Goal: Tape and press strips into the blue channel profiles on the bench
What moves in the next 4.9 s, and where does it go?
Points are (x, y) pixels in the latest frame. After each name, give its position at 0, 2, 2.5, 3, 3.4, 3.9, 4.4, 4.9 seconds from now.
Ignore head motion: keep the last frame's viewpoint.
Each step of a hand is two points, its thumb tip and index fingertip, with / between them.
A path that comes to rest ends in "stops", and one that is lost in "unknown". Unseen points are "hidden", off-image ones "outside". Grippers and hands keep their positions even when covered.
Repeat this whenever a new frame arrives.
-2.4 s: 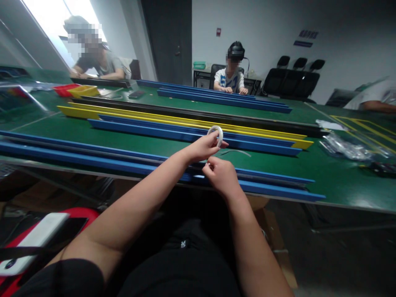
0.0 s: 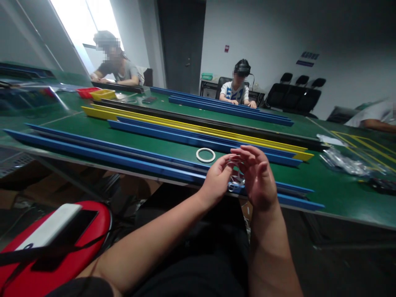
white tape backing strip: (235, 177) (235, 179) (218, 192) (219, 156) (228, 164) (221, 162) (248, 201) (238, 197)
left hand: (236, 163)/(239, 156) (224, 177)/(222, 177) (227, 167)/(226, 159) (228, 167)/(223, 153) (217, 159)/(222, 161) (224, 167)/(224, 157) (251, 190)/(256, 177) (222, 171)/(232, 156)

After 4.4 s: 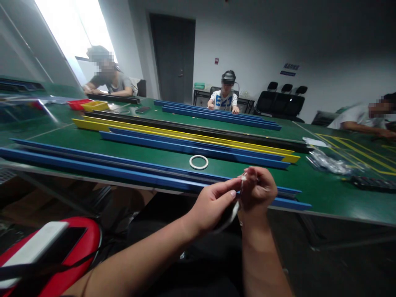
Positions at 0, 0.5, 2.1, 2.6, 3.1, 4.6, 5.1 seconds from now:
white tape backing strip: (237, 205) (226, 202) hidden hidden hidden hidden hidden
left hand: (238, 194)/(243, 181) (211, 177)/(221, 163) unknown
right hand: (251, 169)/(247, 173) (217, 178)/(209, 163) unknown

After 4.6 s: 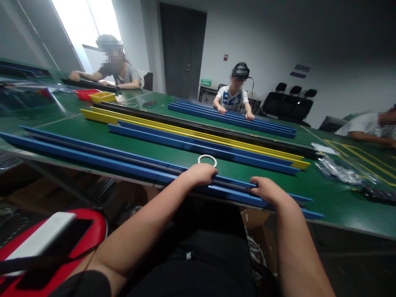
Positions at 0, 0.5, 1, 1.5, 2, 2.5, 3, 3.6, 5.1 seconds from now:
long blue channel profile with black strip: (167, 172) (163, 171) (125, 165) (126, 165) (126, 165) (126, 165) (126, 165) (126, 165) (122, 165)
left hand: (213, 180)/(214, 179) (230, 184)/(230, 184) (195, 177)/(195, 175) (194, 176)/(193, 174) (196, 178)/(195, 173) (201, 174)/(200, 164) (199, 166)/(201, 161) (199, 164)/(196, 163) (224, 185)/(223, 185)
right hand: (249, 189)/(249, 187) (249, 188)/(251, 190) (212, 181)/(215, 180) (211, 173)/(210, 171) (211, 172)/(211, 170) (210, 164)/(210, 165) (210, 166)/(209, 167) (210, 167)/(209, 167) (247, 188)/(250, 188)

